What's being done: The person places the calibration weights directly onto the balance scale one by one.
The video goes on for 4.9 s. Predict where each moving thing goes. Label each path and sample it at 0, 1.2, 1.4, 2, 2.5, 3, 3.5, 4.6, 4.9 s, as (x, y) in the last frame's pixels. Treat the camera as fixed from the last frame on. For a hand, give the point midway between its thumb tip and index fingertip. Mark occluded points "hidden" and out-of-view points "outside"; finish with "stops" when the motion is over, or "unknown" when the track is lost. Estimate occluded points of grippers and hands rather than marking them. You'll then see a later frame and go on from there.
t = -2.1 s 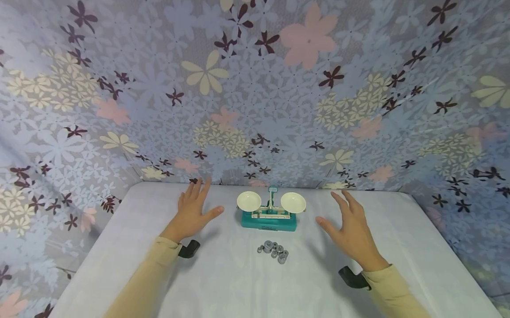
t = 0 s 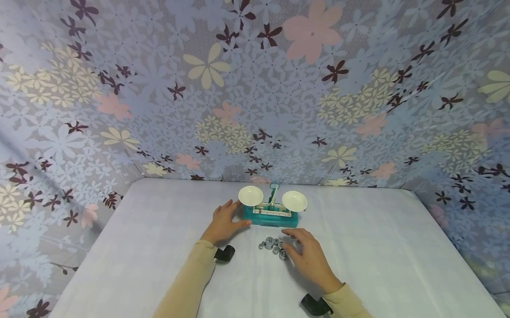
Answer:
gray metal calibration weight: (281, 245) (281, 245) (281, 245) (281, 244) (282, 237) (282, 229) (284, 220) (291, 203) (293, 201)
right hand: (289, 237) (287, 242) (287, 241) (288, 238) (289, 231) (290, 223) (290, 214) (299, 197) (302, 194)

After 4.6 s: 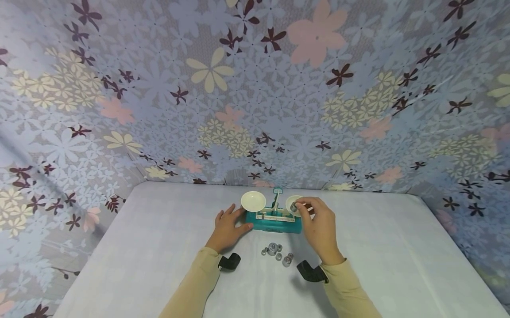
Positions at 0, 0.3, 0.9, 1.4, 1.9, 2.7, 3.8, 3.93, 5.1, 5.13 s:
right hand: (303, 201) (306, 199) (308, 197) (309, 196) (310, 197) (309, 199) (308, 195) (307, 195) (293, 230) (293, 231)

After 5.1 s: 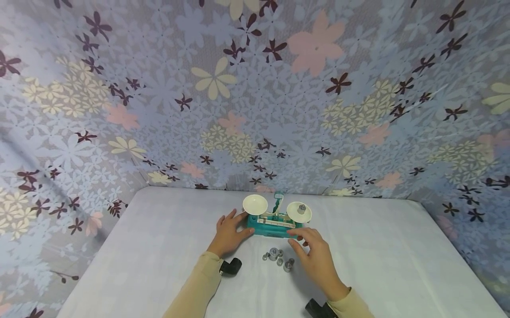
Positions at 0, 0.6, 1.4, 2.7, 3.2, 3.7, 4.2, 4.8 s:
gray metal calibration weight: (288, 267) (288, 267) (288, 267) (286, 267) (285, 265) (288, 260) (291, 252) (294, 241)
right hand: (294, 235) (294, 248) (291, 259) (290, 263) (292, 260) (294, 254) (299, 246) (302, 237)

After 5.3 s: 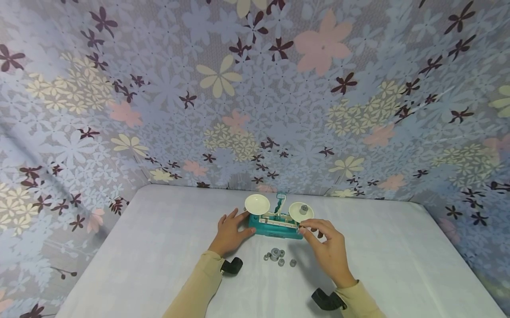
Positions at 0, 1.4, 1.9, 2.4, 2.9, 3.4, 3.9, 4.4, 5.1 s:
gray metal calibration weight: (300, 230) (301, 218) (301, 217) (302, 217) (303, 217) stops
right hand: (306, 226) (308, 212) (308, 212) (309, 213) (309, 213) (310, 212) (311, 212) (313, 210) (313, 223)

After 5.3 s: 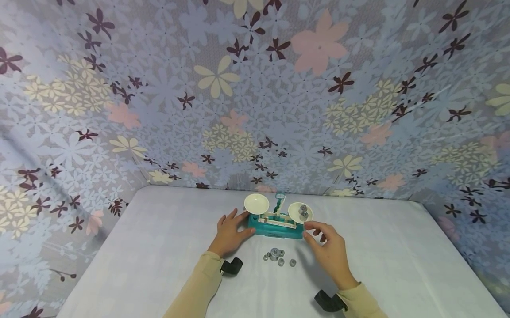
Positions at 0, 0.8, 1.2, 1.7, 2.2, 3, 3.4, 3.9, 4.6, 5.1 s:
small gray metal calibration weight: (292, 262) (292, 262) (292, 262) (292, 262) (292, 262) (292, 263) (292, 262) (293, 259) (295, 254) (296, 249)
right hand: (310, 227) (303, 246) (301, 249) (299, 252) (297, 257) (297, 259) (297, 258) (300, 256) (301, 251) (302, 246)

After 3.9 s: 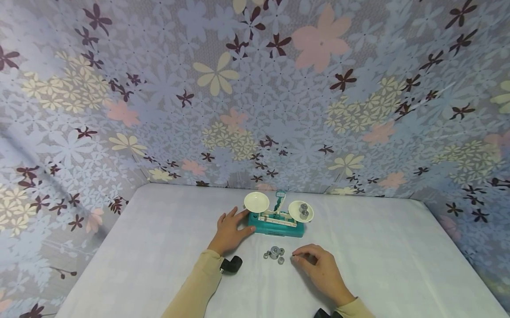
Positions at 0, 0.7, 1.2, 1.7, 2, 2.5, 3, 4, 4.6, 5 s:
small gray metal calibration weight: (293, 258) (296, 253) (297, 248) (296, 240) (296, 236) (296, 229) (297, 223) (297, 213) stops
right hand: (300, 255) (301, 250) (302, 245) (302, 237) (303, 233) (303, 226) (302, 220) (302, 209) (300, 206) (299, 206)

